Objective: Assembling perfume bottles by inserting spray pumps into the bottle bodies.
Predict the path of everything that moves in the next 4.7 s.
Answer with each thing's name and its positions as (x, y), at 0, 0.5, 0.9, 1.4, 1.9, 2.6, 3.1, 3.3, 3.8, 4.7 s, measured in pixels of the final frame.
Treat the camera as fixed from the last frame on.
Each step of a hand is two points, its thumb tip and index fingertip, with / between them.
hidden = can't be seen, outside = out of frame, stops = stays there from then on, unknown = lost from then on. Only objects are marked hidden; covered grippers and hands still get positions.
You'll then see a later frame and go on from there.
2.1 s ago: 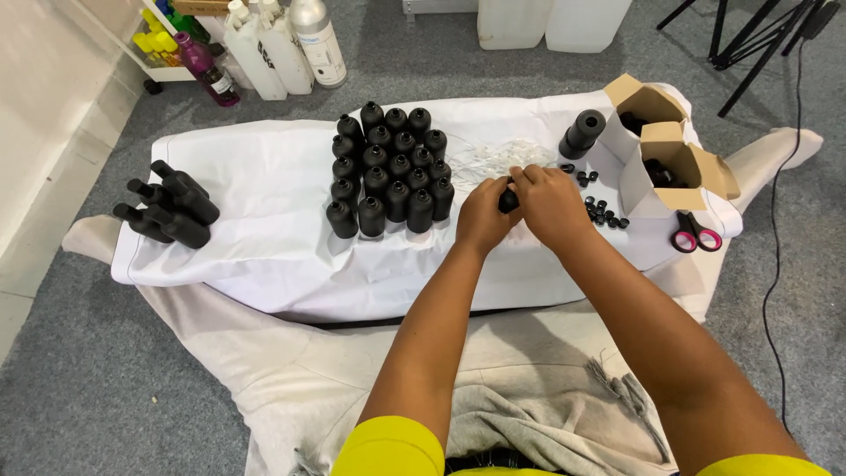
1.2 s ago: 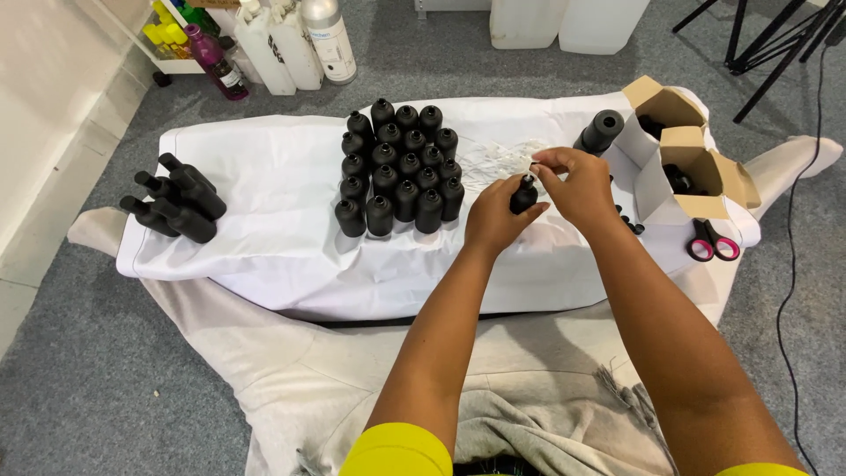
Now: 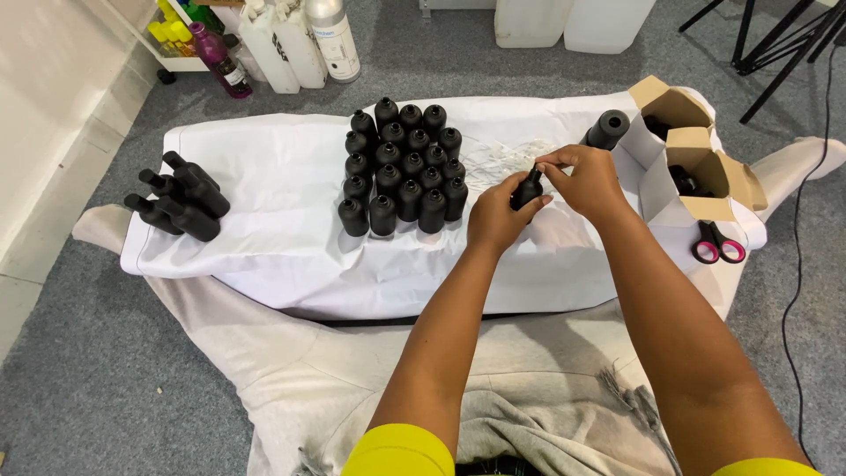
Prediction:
right hand: (548, 168)/(542, 162) (550, 177)/(538, 173) (555, 181)/(535, 178) (554, 193)/(541, 192) (554, 195)/(542, 199) (552, 192)/(542, 199) (555, 179)/(545, 152) (549, 179)/(536, 163) (527, 182)/(530, 177) (585, 156)/(575, 149)

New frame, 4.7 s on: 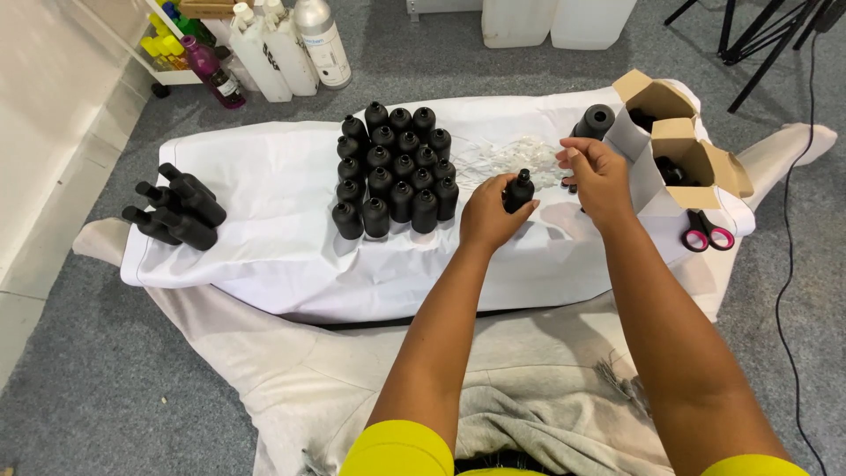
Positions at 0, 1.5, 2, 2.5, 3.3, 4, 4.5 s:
black cylindrical cap: hidden hidden hidden (662, 150) (650, 108) (534, 160) (532, 154)
left hand: (532, 205)/(515, 179) (550, 176)/(534, 140) (660, 228)/(666, 147) (652, 232)/(656, 152) (611, 165)/(613, 116) (535, 205)/(518, 176) (532, 193)/(518, 170)
right hand: (572, 151)/(562, 144) (672, 172)/(658, 158) (668, 171)/(667, 169) (665, 169)/(658, 160) (663, 113)/(650, 99) (539, 166)/(534, 149) (539, 163)/(529, 142)

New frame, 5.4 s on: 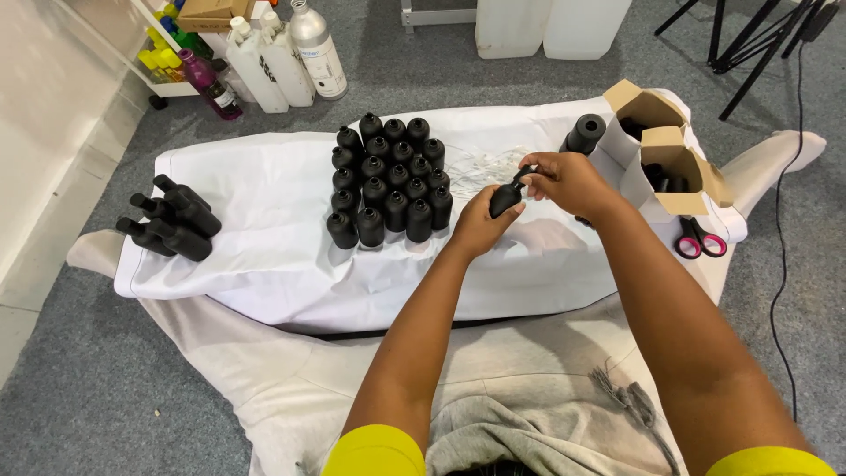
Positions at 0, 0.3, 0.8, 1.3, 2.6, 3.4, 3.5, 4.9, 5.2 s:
black perfume bottle: (505, 198) (505, 201) (504, 198) (501, 194) (502, 197) (502, 196) (503, 197) (491, 194) (488, 191)
black cylindrical cap: (526, 173) (528, 181) (518, 180) (519, 169) hidden (521, 177) (522, 177) (504, 167) (500, 164)
right hand: (530, 181)/(525, 166) (525, 179)/(527, 178) (518, 163)/(528, 180) (502, 170)/(521, 181) (502, 165)/(522, 188) (502, 167)/(525, 183) (502, 171)/(521, 188) (494, 169)/(508, 185) (494, 161)/(506, 175)

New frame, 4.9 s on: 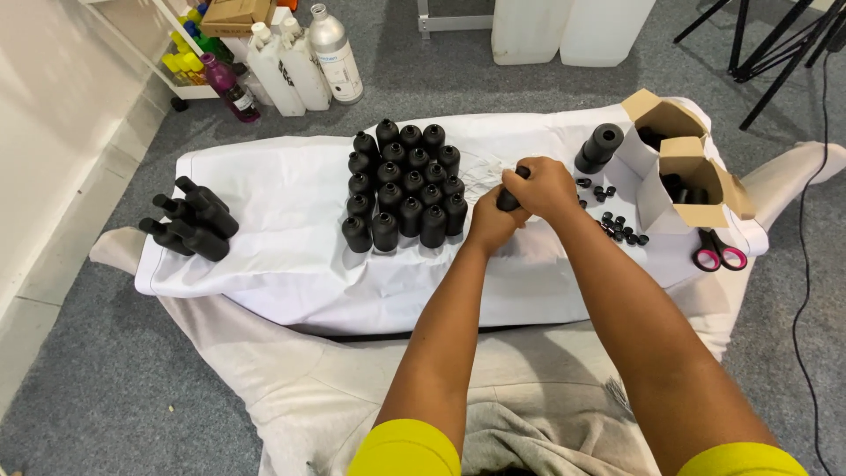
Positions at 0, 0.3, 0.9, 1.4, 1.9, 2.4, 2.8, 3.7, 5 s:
right hand: (512, 175)/(525, 192) (512, 167)/(523, 181) (510, 167)/(524, 180) (509, 170)/(512, 171) (506, 163)/(496, 177) (505, 165)/(497, 164) (520, 171)/(538, 193) (525, 177)/(527, 194) (517, 177)/(538, 194)

